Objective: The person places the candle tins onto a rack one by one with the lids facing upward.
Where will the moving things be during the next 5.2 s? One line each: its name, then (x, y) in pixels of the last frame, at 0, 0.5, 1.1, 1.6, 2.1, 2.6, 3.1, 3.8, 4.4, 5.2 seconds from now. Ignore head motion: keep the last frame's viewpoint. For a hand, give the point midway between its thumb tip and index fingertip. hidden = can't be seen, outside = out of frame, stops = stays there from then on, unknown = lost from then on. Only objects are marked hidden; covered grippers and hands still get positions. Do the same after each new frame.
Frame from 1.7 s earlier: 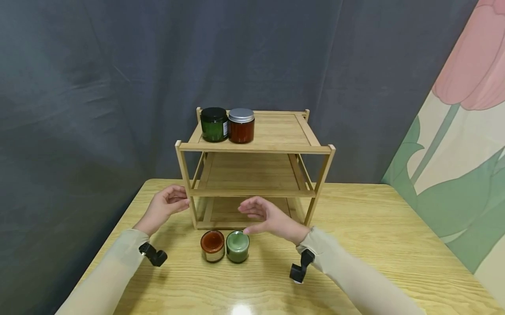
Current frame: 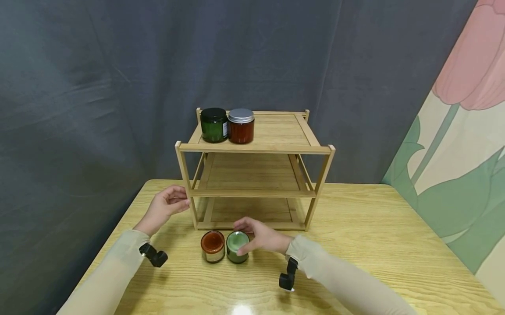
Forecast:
green candle jar with black lid: (238, 247) (238, 247) (238, 247) (238, 246) (239, 244) (241, 240) (241, 239) (240, 238) (241, 238) (244, 234)
right hand: (240, 239) (239, 245) (239, 247) (240, 248) (240, 244) (242, 238) (245, 236) (245, 237) (247, 237) (252, 234)

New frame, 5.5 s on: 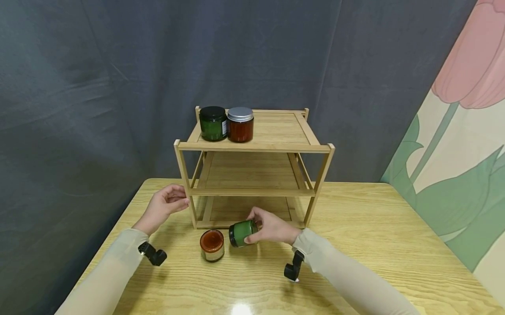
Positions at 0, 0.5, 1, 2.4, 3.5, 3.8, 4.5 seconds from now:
green candle jar with black lid: (244, 233) (244, 232) (244, 230) (247, 223) (250, 218) stops
right hand: (252, 233) (252, 231) (251, 230) (254, 222) (258, 218) stops

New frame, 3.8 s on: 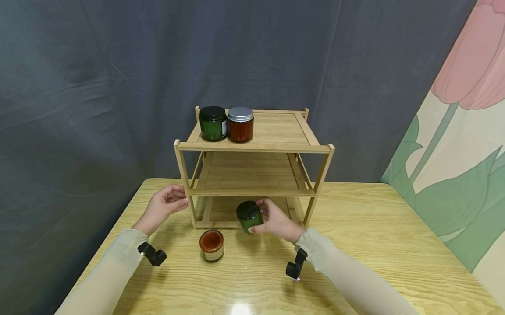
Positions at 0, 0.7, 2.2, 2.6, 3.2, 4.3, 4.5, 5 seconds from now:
green candle jar with black lid: (250, 217) (251, 219) (250, 220) (251, 212) (256, 193) (274, 118) (275, 110) (275, 109)
right hand: (257, 217) (256, 218) (255, 220) (257, 213) (262, 194) (279, 119) (280, 111) (280, 109)

